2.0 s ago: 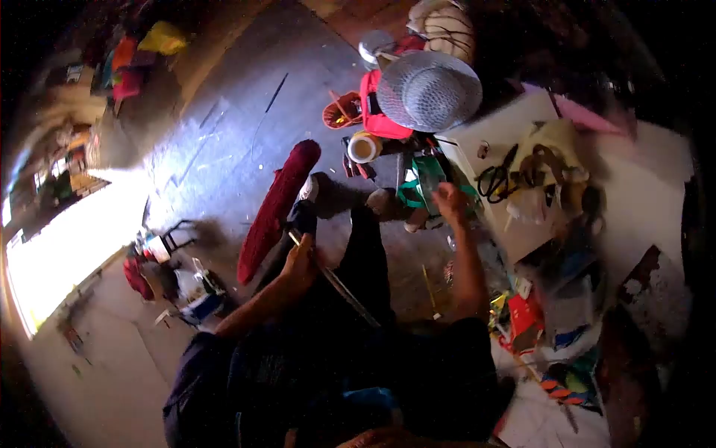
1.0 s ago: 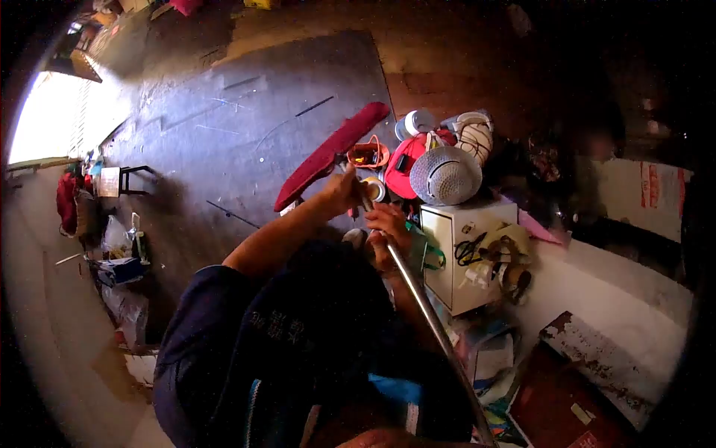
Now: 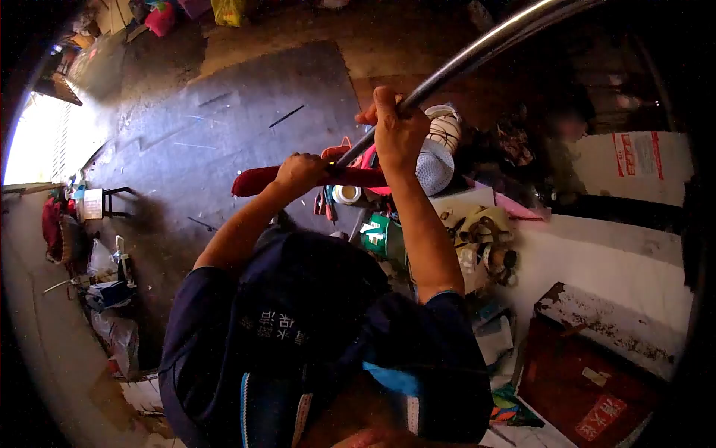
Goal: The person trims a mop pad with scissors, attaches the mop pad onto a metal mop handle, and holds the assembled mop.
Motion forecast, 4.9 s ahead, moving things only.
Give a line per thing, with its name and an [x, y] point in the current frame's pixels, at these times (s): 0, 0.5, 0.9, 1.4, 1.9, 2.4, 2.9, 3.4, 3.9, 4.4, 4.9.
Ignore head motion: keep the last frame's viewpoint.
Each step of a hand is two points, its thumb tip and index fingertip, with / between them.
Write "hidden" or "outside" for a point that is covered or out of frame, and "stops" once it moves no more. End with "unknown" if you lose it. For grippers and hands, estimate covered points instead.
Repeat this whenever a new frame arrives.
mop with red pad and metal handle: [369, 140] [363, 144] [360, 145] [312, 128] [205, 125] [150, 102] [148, 44] [160, 7] [162, 24] [137, 58] [95, 103]
left hand: [324, 176]/[323, 169] [319, 178]/[321, 170] [308, 179]/[310, 159] [230, 193]/[224, 185] [200, 185]/[202, 173] [174, 165]/[175, 155] [170, 99]/[171, 92] [124, 126]/[130, 129] [106, 85]/[119, 81] [99, 98]/[104, 99] [70, 123]/[73, 122]
right hand: [375, 87]/[372, 108] [373, 94]/[376, 124] [367, 88]/[369, 115] [332, 47]/[342, 79] [150, 64]/[170, 83] [100, 67]/[114, 73] [113, 14]/[123, 18] outside outside [159, 19]/[154, 31] [112, 62]/[109, 74]

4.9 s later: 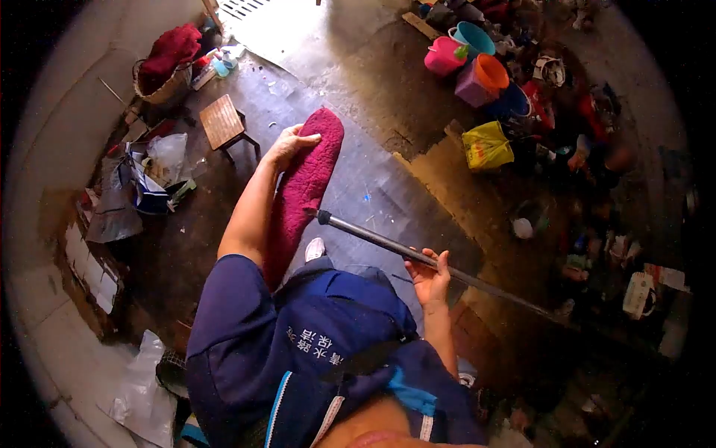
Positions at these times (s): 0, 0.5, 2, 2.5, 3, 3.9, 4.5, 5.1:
mop with red pad and metal handle: [380, 241] [390, 168] [350, 68] [271, 50] [265, 38] [289, 6] outside outside
left hand: [320, 136]/[322, 130] [292, 129]/[301, 144] [369, 77]/[367, 67] [283, 41]/[284, 40] [276, 27]/[277, 28] outside outside outside
right hand: [446, 252]/[428, 253] [448, 183]/[440, 182] [369, 61]/[363, 63] [393, 209]/[398, 223] [400, 213]/[399, 227] [412, 121]/[414, 133] [392, 70]/[394, 76] unknown

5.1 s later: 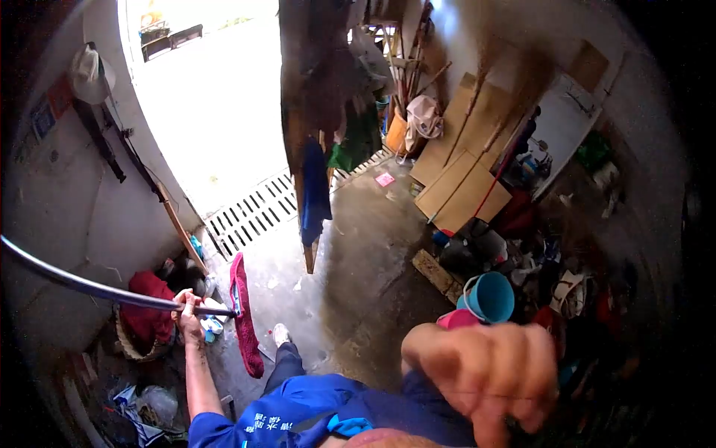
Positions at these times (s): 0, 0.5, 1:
mop with red pad and metal handle: [199, 310] [191, 235] [204, 219]
left hand: [189, 293]/[189, 290] [195, 222]/[196, 222] [211, 208]/[212, 208]
right hand: [522, 440]/[508, 427] [218, 163]/[216, 151] [279, 160]/[284, 154]

